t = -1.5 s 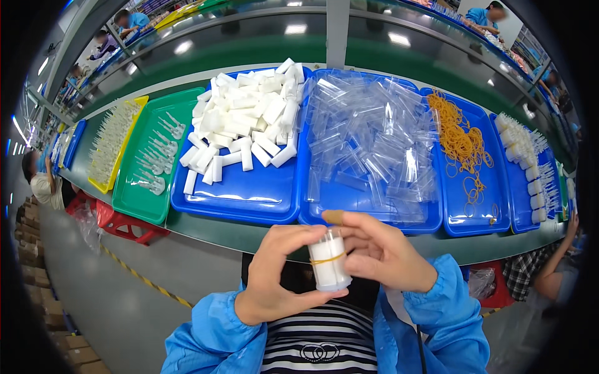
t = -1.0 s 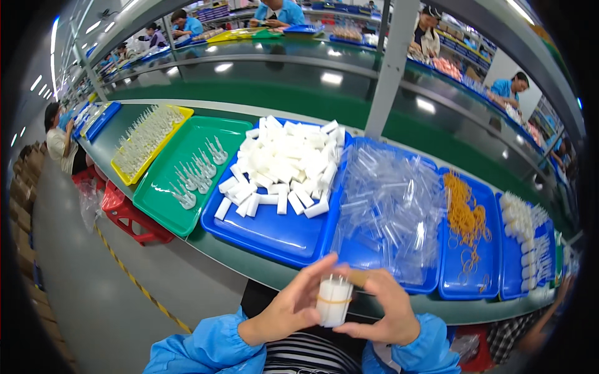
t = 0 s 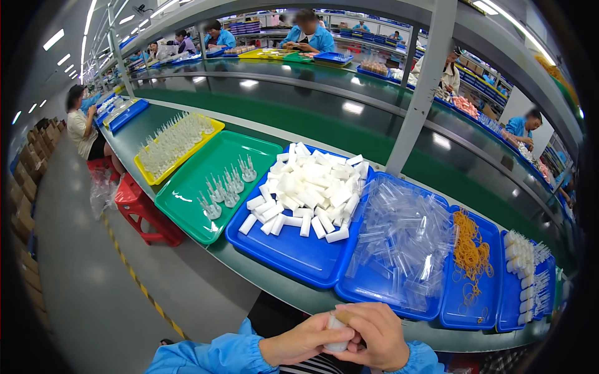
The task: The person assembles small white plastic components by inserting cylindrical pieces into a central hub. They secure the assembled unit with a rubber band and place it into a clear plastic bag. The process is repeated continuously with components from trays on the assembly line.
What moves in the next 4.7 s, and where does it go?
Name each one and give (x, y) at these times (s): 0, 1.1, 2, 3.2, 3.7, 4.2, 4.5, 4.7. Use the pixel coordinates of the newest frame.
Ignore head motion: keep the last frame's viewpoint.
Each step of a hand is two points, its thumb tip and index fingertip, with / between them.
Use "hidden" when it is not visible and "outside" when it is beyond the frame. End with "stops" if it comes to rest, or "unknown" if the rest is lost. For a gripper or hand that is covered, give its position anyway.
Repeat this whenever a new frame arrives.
rubber-banded white plastic assembly: (337, 332) (521, 269) hidden hidden hidden hidden hidden hidden
pronged plastic hub: (211, 209) hidden (212, 205) (261, 243) (279, 270) (296, 290) (283, 277) (270, 278)
white plastic sleeve: hidden hidden hidden hidden (325, 241) (314, 255) (288, 280) (277, 271)
left hand: (348, 329)/(360, 324) (343, 294)/(348, 259) (219, 217)/(217, 205) (267, 262)/(262, 248) (280, 287)/(280, 275) (287, 303)/(290, 292) (279, 291)/(274, 279) (269, 291)/(261, 280)
right hand: (335, 346)/(345, 313) (515, 266)/(523, 261) (324, 255)/(307, 242) (306, 253)/(290, 239) (327, 235)/(327, 222) (322, 251)/(321, 238) (305, 276)/(295, 262) (297, 260)/(284, 244)

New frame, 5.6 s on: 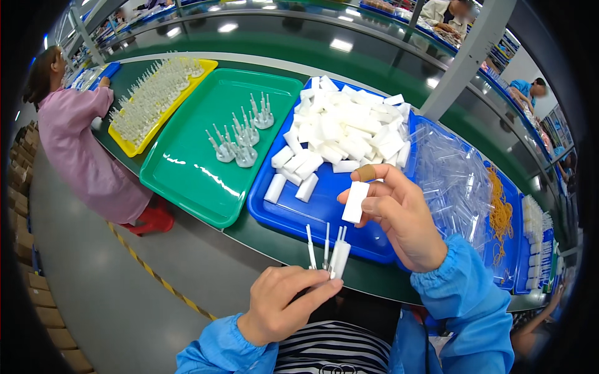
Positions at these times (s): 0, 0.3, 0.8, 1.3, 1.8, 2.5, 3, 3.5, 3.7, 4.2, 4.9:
pronged plastic hub: (327, 266) (340, 274) (339, 270) (317, 257) (297, 251) (340, 278) (341, 285) (326, 262) (312, 255) (339, 272) (337, 274)
white plastic sleeve: (340, 259) (356, 270) (358, 262) hidden hidden hidden hidden hidden hidden hidden hidden
white plastic sleeve: (356, 202) (365, 228) (354, 253) (323, 243) (303, 241) (355, 270) hidden hidden hidden hidden hidden
white plastic sleeve: (307, 187) (307, 187) (307, 187) (307, 187) (326, 203) (357, 227) (352, 280) (337, 253) (321, 246) hidden hidden
white plastic sleeve: hidden hidden hidden hidden hidden hidden (368, 199) (368, 199) (370, 202) (374, 211) (350, 271)
left hand: (319, 289)/(335, 284) (333, 298)/(350, 290) (330, 290)/(347, 284) (314, 271)/(303, 262) (307, 269)/(301, 262) (331, 305)/(350, 291) (332, 304)/(338, 296) (317, 277)/(322, 272) (304, 272)/(316, 267) (322, 295)/(347, 290) (330, 289)/(330, 286)
right hand: (364, 200)/(352, 176) (369, 224)/(356, 202) (368, 243)/(352, 224) (332, 237)/(323, 205) (323, 207)/(318, 200) (362, 221)/(360, 204) (354, 287)/(357, 247) (370, 207)/(369, 187) (353, 212)/(348, 199) (369, 212)/(373, 192) (341, 272)/(350, 256)

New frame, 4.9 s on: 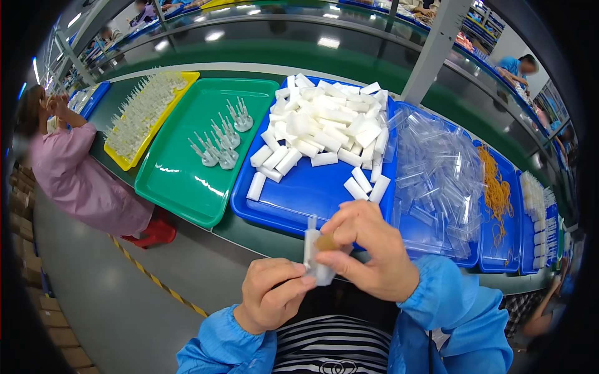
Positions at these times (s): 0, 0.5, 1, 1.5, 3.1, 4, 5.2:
pronged plastic hub: (320, 265) (300, 253) (313, 262) (329, 270) (372, 268) (384, 272) (377, 262)
white plastic sleeve: (327, 259) (306, 244) hidden hidden hidden hidden hidden
white plastic sleeve: hidden hidden (318, 228) (337, 268) hidden hidden hidden
clear plastic sleeve: hidden hidden hidden hidden (412, 252) (394, 269) hidden
left hand: (316, 280)/(312, 277) (294, 271)/(294, 265) (302, 289)/(326, 278) (319, 288)/(328, 285) (372, 280)/(375, 256) (369, 292)/(365, 273) (373, 278)/(376, 254)
right hand: (320, 261)/(326, 245) (305, 172)/(285, 160) (321, 222)/(315, 204) (342, 272)/(338, 251) (409, 262)/(418, 233) (404, 272)/(413, 248) (425, 242)/(428, 207)

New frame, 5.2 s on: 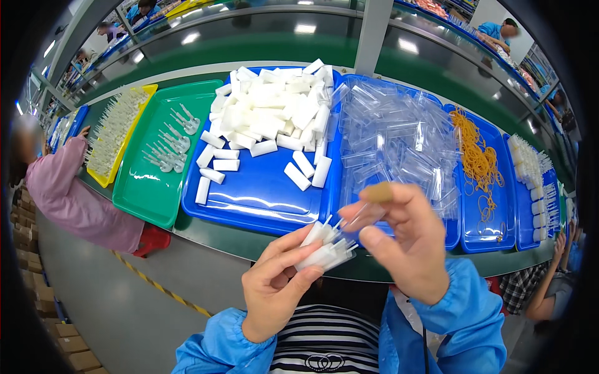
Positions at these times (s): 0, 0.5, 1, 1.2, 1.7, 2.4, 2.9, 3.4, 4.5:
pronged plastic hub: (321, 252) (311, 251) (309, 246) (317, 244) (328, 259) (308, 246) (315, 249) (316, 249) (328, 270)
clear plastic sleeve: (362, 218) (343, 246) (341, 239) (335, 243) (341, 266) hidden hidden hidden hidden
clear plastic sleeve: hidden hidden hidden hidden hidden (368, 193) (339, 238) (346, 243) (343, 272)
left hand: (319, 269)/(318, 242) (312, 263)/(310, 244) (316, 260)/(312, 237) (313, 265)/(310, 239) (318, 285)/(303, 253) (307, 269)/(300, 242) (319, 261)/(318, 235) (320, 256)/(320, 236) (322, 286)/(326, 258)
right hand: (367, 228)/(367, 187) (343, 257)/(359, 225) (347, 239)/(353, 214) (350, 238)/(358, 213) (348, 274)/(352, 246) (364, 204)/(372, 178) (347, 238)/(357, 214) (352, 240)/(354, 221) (342, 288)/(340, 259)

